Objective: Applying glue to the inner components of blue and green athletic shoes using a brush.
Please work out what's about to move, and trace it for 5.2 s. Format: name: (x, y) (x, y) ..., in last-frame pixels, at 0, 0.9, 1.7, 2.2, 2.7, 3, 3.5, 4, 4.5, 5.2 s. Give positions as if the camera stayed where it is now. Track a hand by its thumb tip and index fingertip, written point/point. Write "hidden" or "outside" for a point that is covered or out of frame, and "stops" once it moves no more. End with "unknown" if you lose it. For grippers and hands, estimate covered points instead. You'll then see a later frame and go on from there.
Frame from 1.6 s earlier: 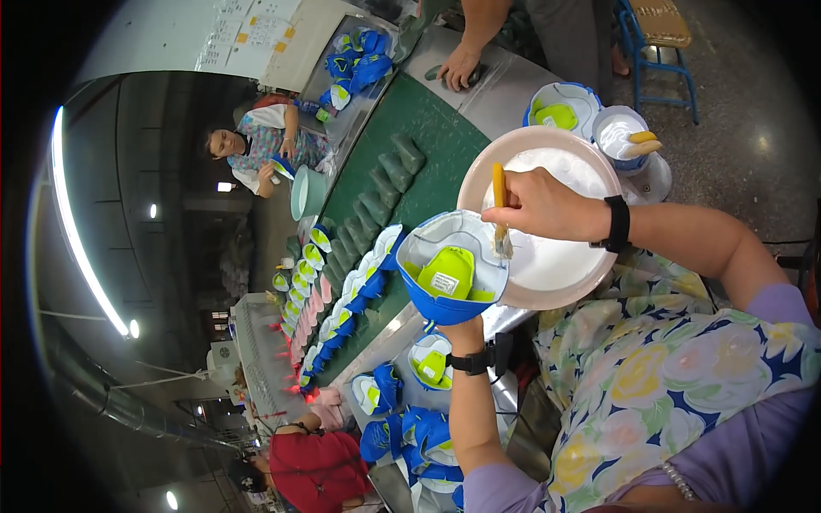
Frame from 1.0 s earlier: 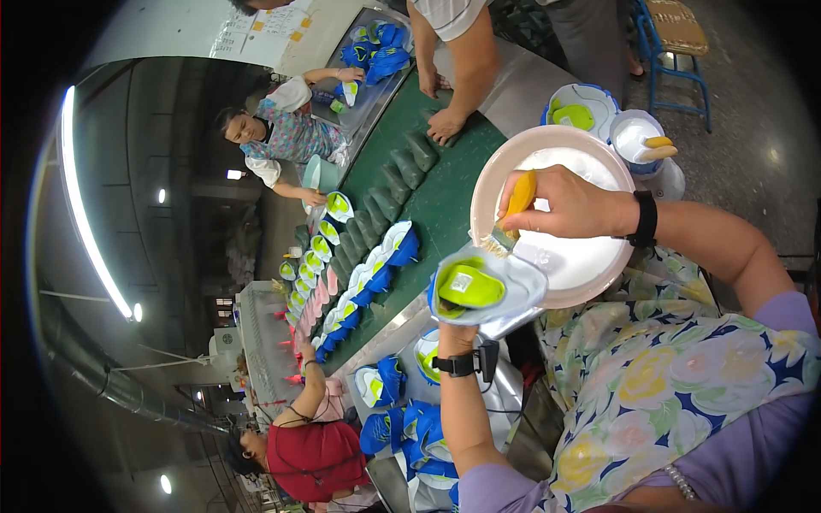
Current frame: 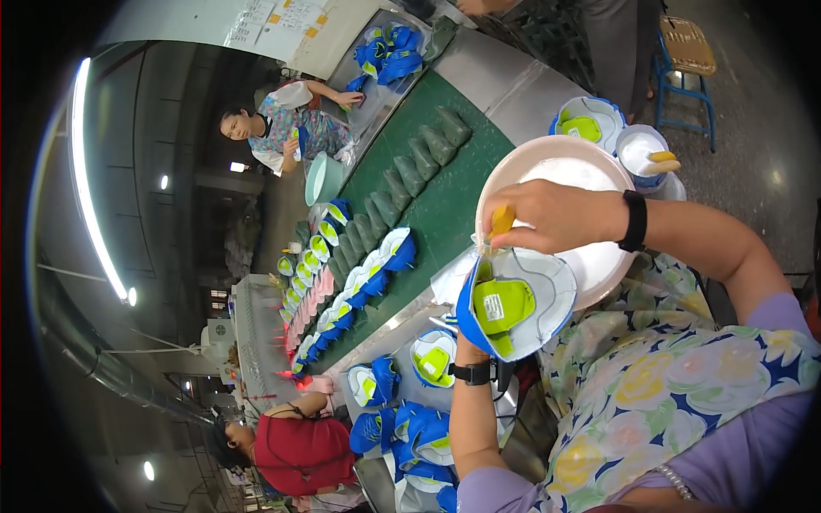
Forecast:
yellow-handled glue brush: (498, 228) (567, 220) (538, 258) (554, 204) (501, 187) (523, 200) (525, 211) (497, 277) (525, 220) (547, 201)
blue and green shoe upper: (516, 303) (410, 234) stops
blue and green shoe upper: (435, 358) hidden (463, 345) (427, 327) (479, 269) (469, 263) (454, 267) (525, 302) (509, 300) (456, 274)
left hand: (471, 284)/(483, 265) (410, 267)/(395, 265) (471, 371)/(448, 357) (418, 332)/(414, 318) (439, 264)/(444, 240) (449, 277)/(435, 256) (433, 282)/(422, 269) (495, 278)/(527, 264) (456, 284)/(473, 263) (439, 290)/(441, 278)
right hand: (501, 243)/(506, 223) (566, 221)/(568, 216) (536, 274)/(539, 260) (560, 224)/(560, 211) (501, 210)/(505, 191) (513, 207)/(525, 199) (516, 221)/(520, 214) (496, 292)/(490, 274) (522, 227)/(537, 222) (546, 210)/(548, 201)

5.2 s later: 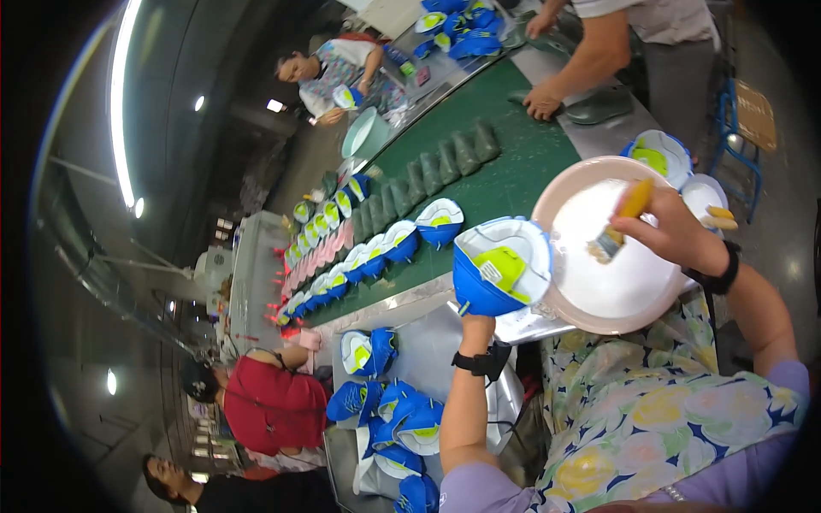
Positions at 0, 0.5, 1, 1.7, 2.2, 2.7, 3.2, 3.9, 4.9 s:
yellow-handled glue brush: (621, 219) (646, 244) (626, 256) (632, 280) (588, 247) (578, 282) (587, 204) (585, 242) (584, 223)
blue and green shoe upper: (502, 265) (470, 202) (456, 219) stops
blue and green shoe upper: hidden hidden hidden (398, 406) (398, 406) (373, 353) (528, 284) (499, 267) (537, 310)
blue and green shoe upper: hidden (420, 419) (420, 419) (427, 349) (448, 354) (436, 358) stops
left hand: (471, 277)/(475, 265) (475, 222)/(457, 219) (409, 409)/(384, 387) (440, 374)/(437, 366) (440, 356)/(429, 343) (370, 356)/(363, 341) (499, 265)/(508, 248) (492, 279)/(476, 258) (515, 286)/(535, 277)
right hand: (618, 228)/(620, 220) (650, 247)/(648, 240) (627, 249)/(626, 244) (637, 277)/(636, 270) (586, 256)/(592, 250) (587, 297)/(588, 283) (588, 219)/(590, 208) (578, 244)/(584, 250) (582, 244)/(585, 232)

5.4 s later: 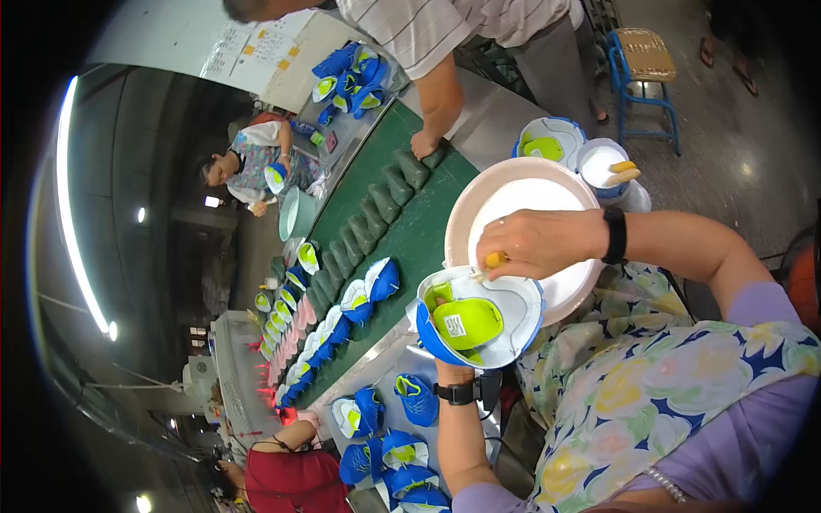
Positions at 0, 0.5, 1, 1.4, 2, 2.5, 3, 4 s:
yellow-handled glue brush: (491, 263) (539, 236) (545, 253) (551, 252) (558, 246) (560, 241) (554, 236) (475, 214)
blue and green shoe upper: (478, 317) (405, 286) (389, 263) stops
blue and green shoe upper: (416, 399) (416, 399) (416, 399) (416, 399) (416, 399) (416, 399) (425, 391) (454, 296)
left hand: (426, 305)/(444, 283) (399, 298)/(398, 290) (428, 317)/(436, 313) (491, 393)/(514, 395) (551, 453)/(578, 446) (533, 453)/(559, 458) (415, 385)/(403, 386) (413, 290)/(418, 265)
right hand: (497, 282)/(493, 267) (540, 245)/(538, 237) (537, 258)/(537, 255) (551, 256)/(549, 252) (563, 240)/(557, 240) (561, 231)/(557, 232) (554, 230)/(552, 227) (474, 232)/(485, 217)

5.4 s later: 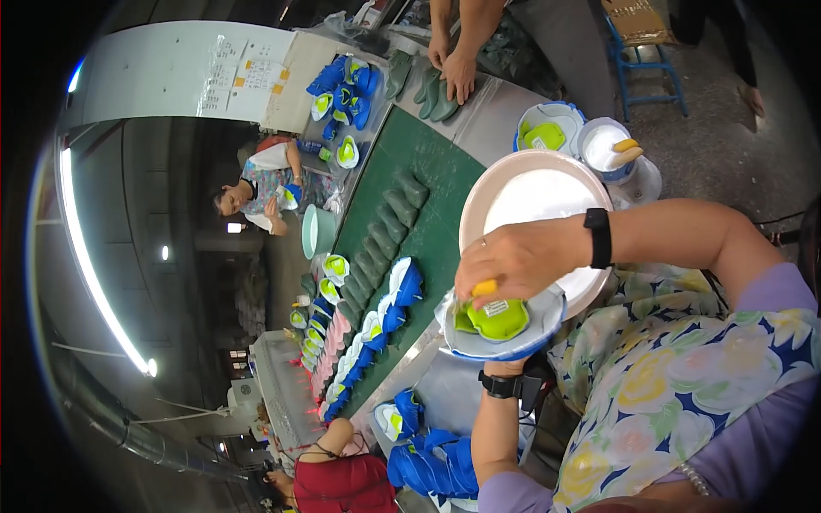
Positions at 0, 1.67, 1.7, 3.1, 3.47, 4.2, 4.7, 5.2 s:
yellow-handled glue brush: (481, 290) (519, 240) (523, 241) (524, 221) (572, 214) (561, 236) (567, 250) (531, 247)
blue and green shoe upper: (503, 321) (451, 328) (452, 329) (411, 288) (390, 280) (394, 294) stops
blue and green shoe upper: (398, 417) (398, 417) (398, 417) (398, 417) (398, 417) (427, 402) (452, 384) (480, 363)
left hand: (491, 318)/(511, 289) (442, 313)/(444, 299) (440, 315)/(443, 302) (436, 308)/(420, 299) (416, 297)/(397, 299) (409, 381)/(408, 381) (434, 407)/(416, 400) (449, 369)/(447, 360)
right hand: (483, 311)/(473, 295) (521, 249)/(522, 236) (530, 254)/(528, 241) (520, 225)/(525, 220) (568, 206)/(571, 201) (560, 239)/(562, 230) (561, 262)/(566, 249) (527, 255)/(531, 245)

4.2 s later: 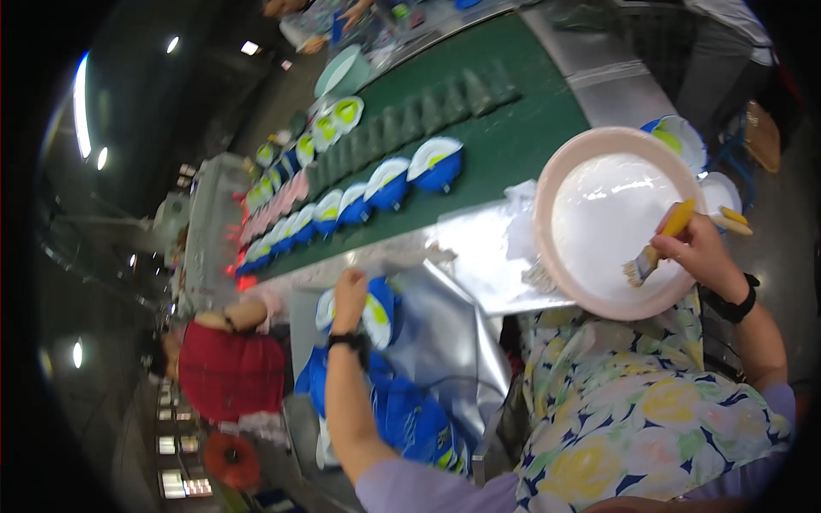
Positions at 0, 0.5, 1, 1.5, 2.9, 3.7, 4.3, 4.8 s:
yellow-handled glue brush: (659, 241) (654, 257) (624, 229) (584, 255) (637, 168) (621, 198) (599, 209) (607, 187)
blue and green shoe upper: (372, 312) (411, 306) (453, 300) (479, 298) (507, 215) (490, 226) (529, 272) (547, 276)
left hand: (364, 279)/(362, 277) (368, 316)/(352, 299) (418, 288)/(421, 278) (481, 289)/(456, 274) (477, 209)/(474, 176) (471, 209)/(463, 191) (506, 251)/(534, 239) (507, 236)/(528, 219)
right hand: (659, 243)/(661, 237) (649, 264)/(649, 254) (620, 234)/(620, 226) (590, 275)/(591, 260) (629, 169)/(635, 167) (615, 207)/(615, 196) (596, 234)/(602, 219) (604, 206)/(614, 185)

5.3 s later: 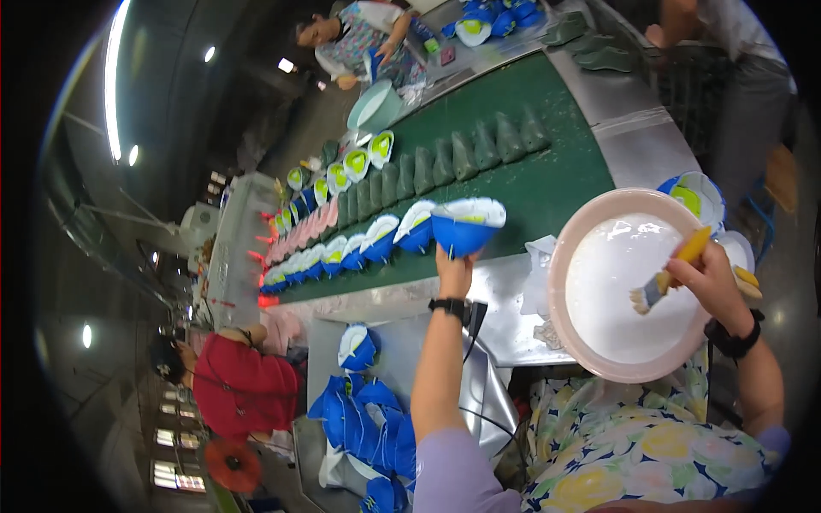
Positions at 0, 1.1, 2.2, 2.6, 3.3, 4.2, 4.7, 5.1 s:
yellow-handled glue brush: (670, 271) (664, 293) (637, 289) (625, 243) (632, 252) (611, 271) (635, 264) (631, 256)
blue and green shoe upper: (467, 226) (447, 227) stops
blue and green shoe upper: (358, 348) (355, 360) (458, 329) (563, 316) (551, 276) (565, 326) (577, 335) (573, 331)
left hand: (461, 234)/(452, 222) (389, 369)/(373, 366) (440, 324)/(442, 303) (506, 288)/(508, 260) (523, 290)/(482, 254) (520, 303)/(555, 302) (517, 290)/(536, 278) (527, 291)/(540, 276)
right hand: (673, 266)/(676, 260) (665, 291)/(669, 283) (633, 300)/(635, 284) (623, 262)/(629, 254) (629, 257)/(625, 257) (604, 294)/(610, 280) (631, 285)/(635, 268) (628, 283)/(637, 266)

